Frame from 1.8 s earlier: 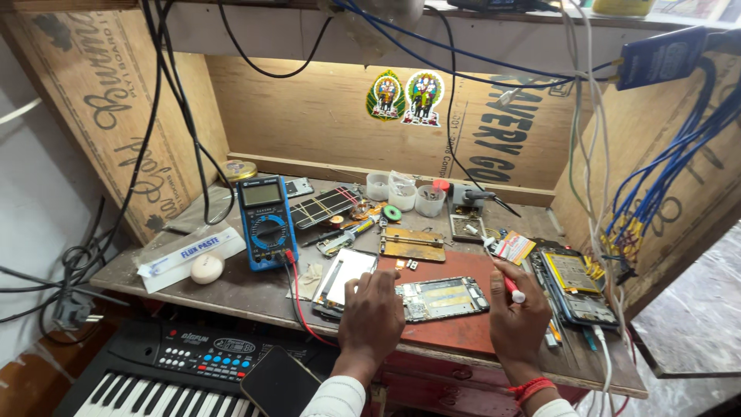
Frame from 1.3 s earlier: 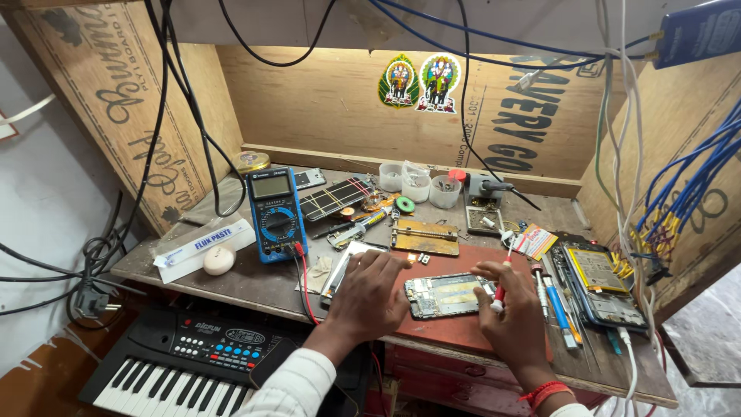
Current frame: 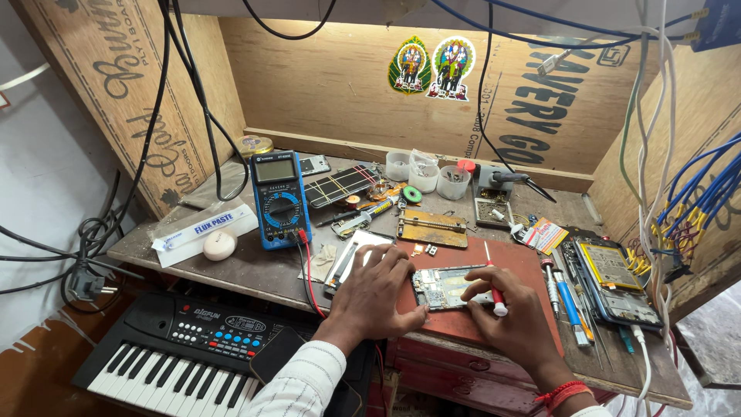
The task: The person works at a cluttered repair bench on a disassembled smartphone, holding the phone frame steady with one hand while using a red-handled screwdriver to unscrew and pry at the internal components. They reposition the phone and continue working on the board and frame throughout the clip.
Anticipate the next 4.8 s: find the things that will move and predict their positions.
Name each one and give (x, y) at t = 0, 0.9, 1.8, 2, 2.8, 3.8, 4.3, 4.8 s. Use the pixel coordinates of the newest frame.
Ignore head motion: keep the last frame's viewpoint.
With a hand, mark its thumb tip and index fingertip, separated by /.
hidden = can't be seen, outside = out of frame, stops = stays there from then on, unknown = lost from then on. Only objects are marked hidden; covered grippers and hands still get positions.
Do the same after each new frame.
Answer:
disassembled smartphone frame: (455, 287) (458, 284) (458, 281) (460, 280) (467, 276) (470, 285) (460, 290) (458, 286)
red-handled screwdriver: (496, 292) (496, 291) (497, 282) (500, 283) (523, 289) (540, 277) (514, 273) (491, 275)
left hand: (424, 314)/(405, 268) (422, 313)/(409, 258) (417, 307)/(416, 252) (414, 300)/(409, 246) (395, 276)/(400, 234) (412, 295)/(415, 292) (419, 299)/(412, 296) (421, 302)/(413, 297)
right hand: (472, 302)/(471, 278) (465, 305)/(470, 278) (464, 303)/(482, 248) (464, 303)/(487, 245) (506, 290)/(507, 263) (504, 270)/(522, 252) (479, 279)/(497, 256) (462, 306)/(475, 252)

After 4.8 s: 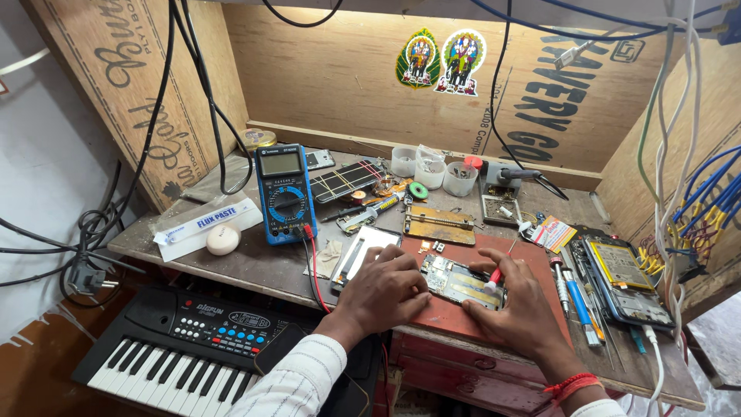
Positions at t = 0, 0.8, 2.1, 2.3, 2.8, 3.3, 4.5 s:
red-handled screwdriver: (497, 273) (521, 283) (462, 274) (460, 274) (459, 274) (459, 275) (465, 267)
left hand: (426, 300)/(417, 295) (424, 275)/(411, 272) (416, 282)/(420, 274) (418, 284)/(422, 274) (419, 285)/(427, 275) (423, 282)/(421, 276) (423, 274)/(418, 269)
right hand: (466, 304)/(481, 250) (484, 282)/(494, 264) (430, 277)/(444, 260) (432, 278)/(444, 258) (432, 279)/(445, 259) (433, 279)/(443, 261) (431, 272)/(443, 260)

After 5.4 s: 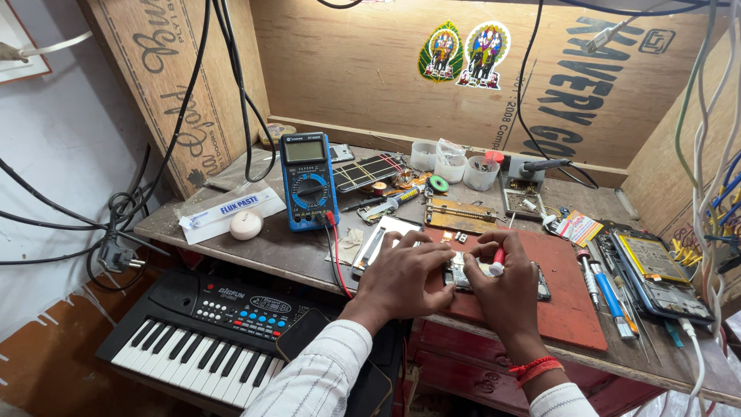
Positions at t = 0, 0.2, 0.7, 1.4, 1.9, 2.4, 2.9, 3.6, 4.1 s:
disassembled smartphone frame: (492, 275) (492, 273) (482, 263) stops
red-handled screwdriver: (500, 255) (501, 254) (483, 258) (481, 264) (505, 257) stops
left hand: (451, 293)/(451, 254) (451, 293)/(445, 259) (455, 295)/(449, 243) (458, 294)/(454, 246) (449, 295)/(444, 272) (449, 295)/(449, 276) (450, 296)/(456, 270) (446, 292)/(449, 273) (446, 292)/(447, 273)
right hand: (467, 256)/(483, 243) (469, 254)/(485, 240) (459, 264)/(469, 247) (470, 273)/(466, 255) (478, 258)/(490, 248) stops

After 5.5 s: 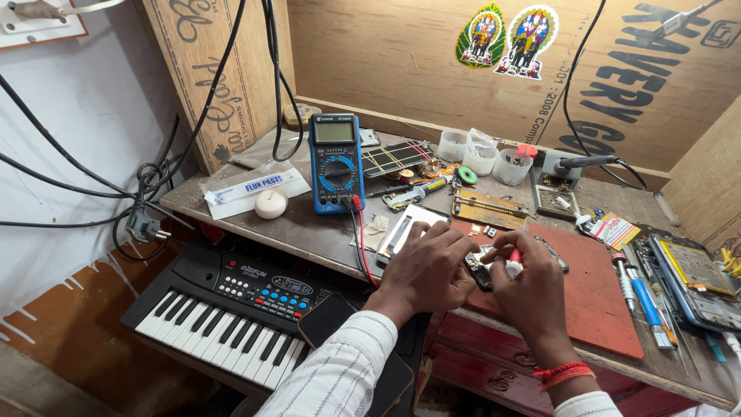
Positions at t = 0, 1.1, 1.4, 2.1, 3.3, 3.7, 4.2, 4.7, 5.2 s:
red-handled screwdriver: (514, 257) (534, 250) (581, 247) (512, 217) (497, 215) (496, 214) (489, 220) stops
left hand: (463, 278)/(471, 251) (462, 277)/(469, 254) (468, 281)/(461, 259) (475, 291)/(462, 230) (471, 287)/(463, 229) stops
right hand: (498, 256)/(499, 248) (518, 242)/(518, 233) (563, 236)/(540, 240) (500, 227)/(528, 196) (485, 226)/(509, 193) (483, 227)/(507, 191) (475, 234)/(499, 194) stops

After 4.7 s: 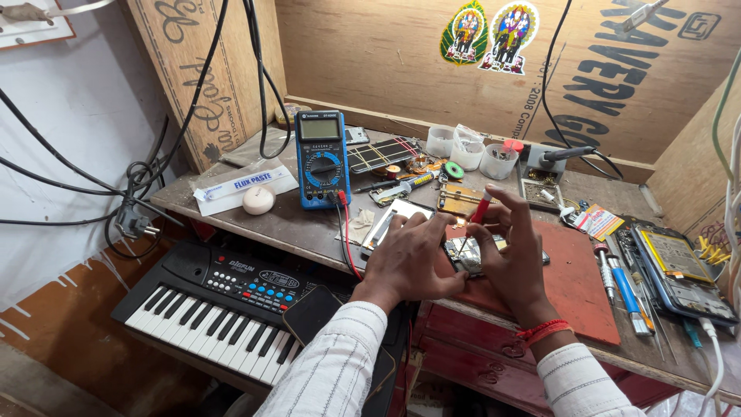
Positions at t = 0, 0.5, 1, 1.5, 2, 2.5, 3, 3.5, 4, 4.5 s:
red-handled screwdriver: (479, 212) (476, 212) (475, 212) (479, 212) (474, 211) (478, 212) (479, 212) (531, 206) (603, 219) (603, 250)
left hand: (461, 281)/(451, 224) (460, 281)/(452, 222) (460, 281)/(452, 223) (458, 279)/(451, 224) (459, 279)/(448, 217) (458, 282)/(449, 218) (458, 280)/(450, 218) (463, 281)/(447, 216) (439, 259)/(446, 215) (440, 260)/(443, 217)
right hand: (469, 227)/(490, 188) (466, 228)/(485, 187) (464, 234)/(486, 189) (460, 234)/(489, 188) (464, 235)/(481, 188) (463, 236)/(487, 188) (458, 236)/(486, 189) (520, 205)/(537, 190) (579, 224)/(579, 225) (579, 263)/(585, 257)

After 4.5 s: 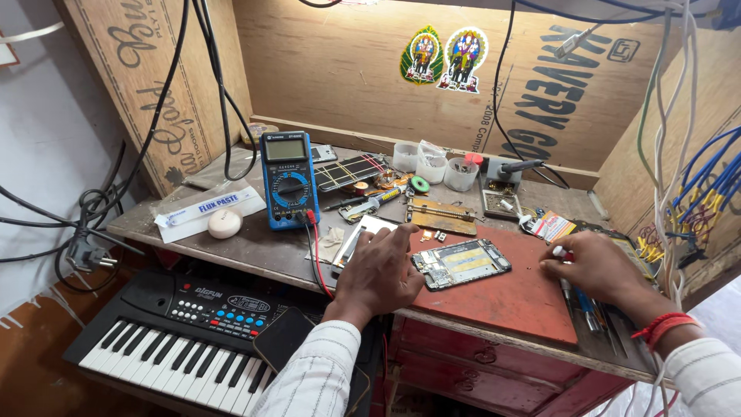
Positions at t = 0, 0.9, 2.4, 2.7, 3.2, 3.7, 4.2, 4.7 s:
disassembled smartphone frame: (462, 264) (462, 264) (462, 264) (462, 264) (462, 264) (449, 271) stops
red-handled screwdriver: (562, 253) (545, 257) (478, 274) (482, 271) (476, 265) (434, 243) (430, 244) hidden
right hand: (541, 267)/(547, 260) (535, 268)/(537, 261) (460, 274)/(463, 267) (464, 270)/(469, 264) (460, 268)/(464, 260) (429, 253)/(429, 245) stops

